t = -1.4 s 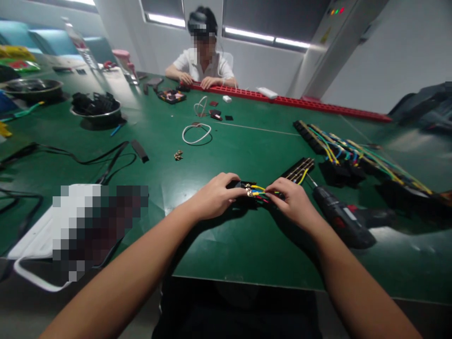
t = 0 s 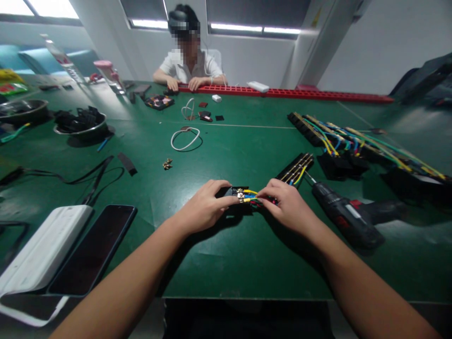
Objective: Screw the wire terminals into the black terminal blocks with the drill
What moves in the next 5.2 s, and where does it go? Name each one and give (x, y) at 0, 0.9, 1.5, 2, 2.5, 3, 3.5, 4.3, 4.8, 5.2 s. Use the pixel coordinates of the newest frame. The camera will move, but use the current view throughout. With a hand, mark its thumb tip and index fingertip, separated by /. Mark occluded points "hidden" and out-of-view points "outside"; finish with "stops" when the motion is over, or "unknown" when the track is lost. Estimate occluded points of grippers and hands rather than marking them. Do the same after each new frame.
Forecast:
black and red cordless drill: (349, 215) (349, 215) (349, 215) (349, 215) (349, 215) (346, 222) (386, 242) (428, 234) (383, 227) (377, 229)
black terminal block with colored wires: (256, 197) (256, 197) (255, 197) (256, 197) (267, 196) (269, 194) (269, 199) (262, 204) (258, 206) (258, 206)
right hand: (259, 198)/(256, 200) (260, 197)/(257, 200) (260, 196)/(257, 200) (259, 197)/(256, 200) (400, 218)/(371, 193) (368, 224)/(345, 201) (405, 264)/(376, 215) (406, 261)/(370, 226) (357, 257)/(348, 240) (355, 261)/(345, 240)

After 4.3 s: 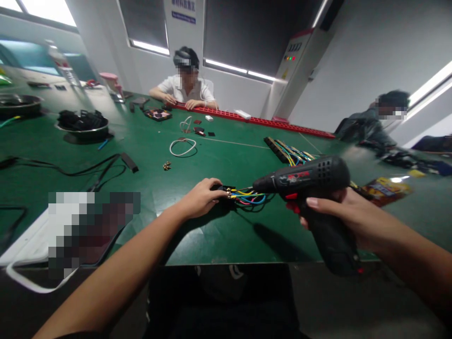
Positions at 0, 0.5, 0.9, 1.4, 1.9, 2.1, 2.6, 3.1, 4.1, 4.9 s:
black and red cordless drill: (311, 188) (297, 188) (295, 190) (276, 176) (270, 174) (271, 172) (280, 170) (353, 250) (384, 290) (373, 264)
black terminal block with colored wires: (244, 197) (241, 198) (240, 198) (243, 198) (240, 198) (240, 198) (241, 196) (240, 190) (285, 159) (277, 160)
left hand: (217, 199)/(228, 196) (216, 199)/(231, 197) (217, 198)/(230, 196) (214, 200)/(228, 193) (215, 200)/(222, 186) (214, 200)/(222, 186) (214, 200)/(222, 186) (208, 200)/(214, 184) (279, 181)/(279, 168) (250, 218)/(251, 215)
right hand: (304, 200)/(299, 195) (289, 204)/(289, 203) (288, 206)/(289, 205) (271, 205)/(270, 200) (266, 199)/(272, 195) (268, 200)/(270, 195) (276, 198)/(274, 189) (347, 251)/(320, 245) (377, 297)/(347, 272) (360, 264)/(331, 253)

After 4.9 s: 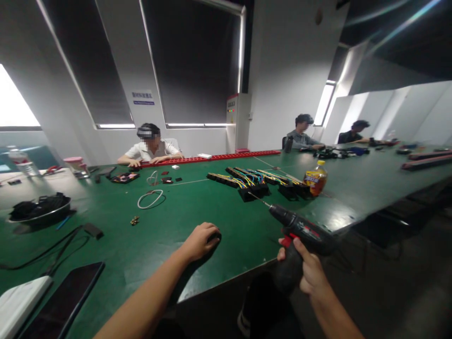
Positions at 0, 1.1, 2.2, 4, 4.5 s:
black and red cordless drill: (297, 234) (321, 207) (316, 208) (324, 213) (324, 213)
black terminal block with colored wires: (278, 183) (278, 183) (278, 183) (269, 181) (265, 182)
black terminal block with colored wires: (292, 184) (292, 184) (292, 184) (277, 185) (273, 186)
right hand: (293, 238)/(282, 241) (331, 214)/(331, 205) (310, 199)/(312, 196) (272, 193)/(277, 189) (257, 198)/(269, 190)

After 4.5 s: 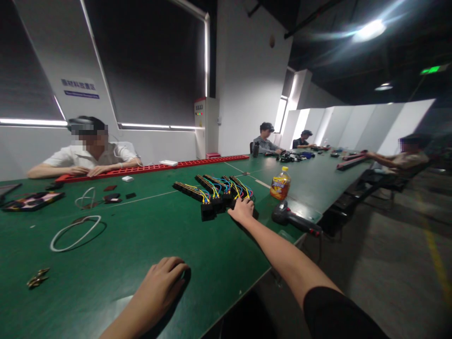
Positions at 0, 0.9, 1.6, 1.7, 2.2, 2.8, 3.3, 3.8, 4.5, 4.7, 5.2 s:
black terminal block with colored wires: (198, 198) (198, 198) (198, 198) (198, 198) (180, 204) (173, 205) (177, 202) (181, 195) (187, 190) (190, 189) (193, 193)
black terminal block with colored wires: (213, 191) (213, 191) (213, 191) (213, 191) (201, 195) (199, 195) (199, 195) (199, 195) (202, 190) (204, 190) (201, 194)
black terminal block with colored wires: (225, 189) (225, 189) (225, 189) (225, 189) (216, 190) stops
black terminal block with colored wires: (237, 192) (233, 193) (232, 194) (231, 194) (224, 197) (215, 200) (217, 199) (217, 200) (216, 199) (216, 199) (209, 202)
black terminal block with colored wires: (245, 196) (239, 198) (240, 198) (240, 198) (233, 202) (225, 206) (226, 206) (226, 208) (223, 207) (223, 209) (214, 213)
left hand: (184, 278)/(190, 272) (184, 278)/(191, 273) (184, 278)/(191, 272) (185, 278)/(191, 273) (185, 277)/(191, 272) (181, 261)/(184, 242) (165, 215)/(162, 210) (181, 198)/(171, 199) (202, 194)/(196, 193) (201, 196)/(197, 195) (191, 205)/(193, 204)
right hand: (229, 210)/(241, 200) (228, 197)/(233, 190) (225, 201)/(228, 195) (224, 201)/(228, 195) (202, 202)/(214, 197) (225, 198)/(233, 192) (231, 200)/(232, 195) (230, 199)/(237, 195) (225, 201)/(233, 195) (223, 203)/(231, 197) (222, 205)/(227, 206)

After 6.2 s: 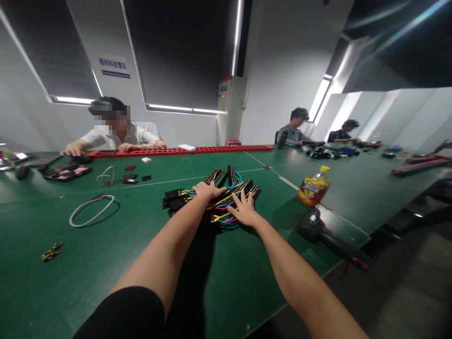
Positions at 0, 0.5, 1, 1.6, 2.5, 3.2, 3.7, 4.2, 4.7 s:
black terminal block with colored wires: (196, 188) (194, 191) (197, 200) (194, 197) stops
black terminal block with colored wires: (212, 186) (211, 192) (207, 205) (191, 207) stops
black terminal block with colored wires: (232, 185) (231, 192) (228, 217) (221, 217) (220, 209) stops
black terminal block with colored wires: (223, 202) (215, 213) (204, 246) (189, 254) (200, 246) stops
black terminal block with colored wires: (229, 216) (221, 228) (204, 271) (196, 266) (189, 259) (199, 266) (208, 265) (207, 262) (198, 264)
left hand: (227, 188)/(211, 183) (221, 199)/(213, 188) (203, 223)/(208, 204) (154, 270)/(148, 236) (159, 266)/(148, 241) (166, 280)/(159, 254) (167, 277)/(160, 251) (168, 277)/(160, 246) (169, 277)/(158, 241)
right hand: (227, 207)/(233, 194) (209, 227)/(223, 206) (149, 319)/(173, 253) (219, 265)/(224, 237) (226, 244)/(229, 223) (226, 247)/(229, 230) (224, 251)/(225, 237) (227, 248)/(228, 237) (225, 246)/(229, 232)

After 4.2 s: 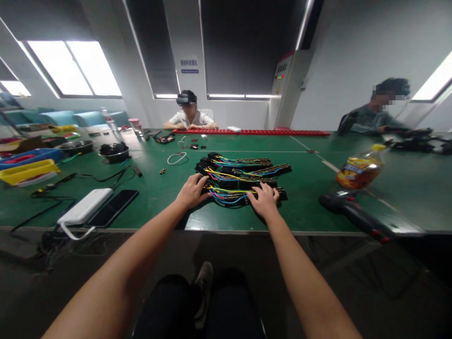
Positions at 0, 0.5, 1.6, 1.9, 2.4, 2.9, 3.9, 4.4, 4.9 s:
black and red cordless drill: (350, 209) (350, 209) (350, 209) (350, 209) (350, 209) (350, 209) (350, 209) (340, 207) (342, 205)
black terminal block with colored wires: (251, 174) (251, 174) (251, 174) (251, 174) (251, 175) (248, 176) (238, 177) stops
black terminal block with colored wires: (234, 196) (229, 195) (231, 191) (233, 195) (237, 195) (236, 196) (241, 197) stops
left hand: (212, 193)/(209, 177) (212, 194)/(208, 175) (208, 187)/(201, 169) (211, 193)/(208, 176) (214, 194)/(212, 177) (216, 196)/(214, 178) (216, 198)/(215, 182) stops
right hand: (249, 191)/(252, 189) (249, 190)/(254, 185) (251, 185)/(254, 178) (255, 182)/(262, 177) (233, 170)/(243, 168) (222, 173)/(231, 177) (322, 201)/(345, 191) (342, 219)/(348, 210) (339, 213)/(350, 209)

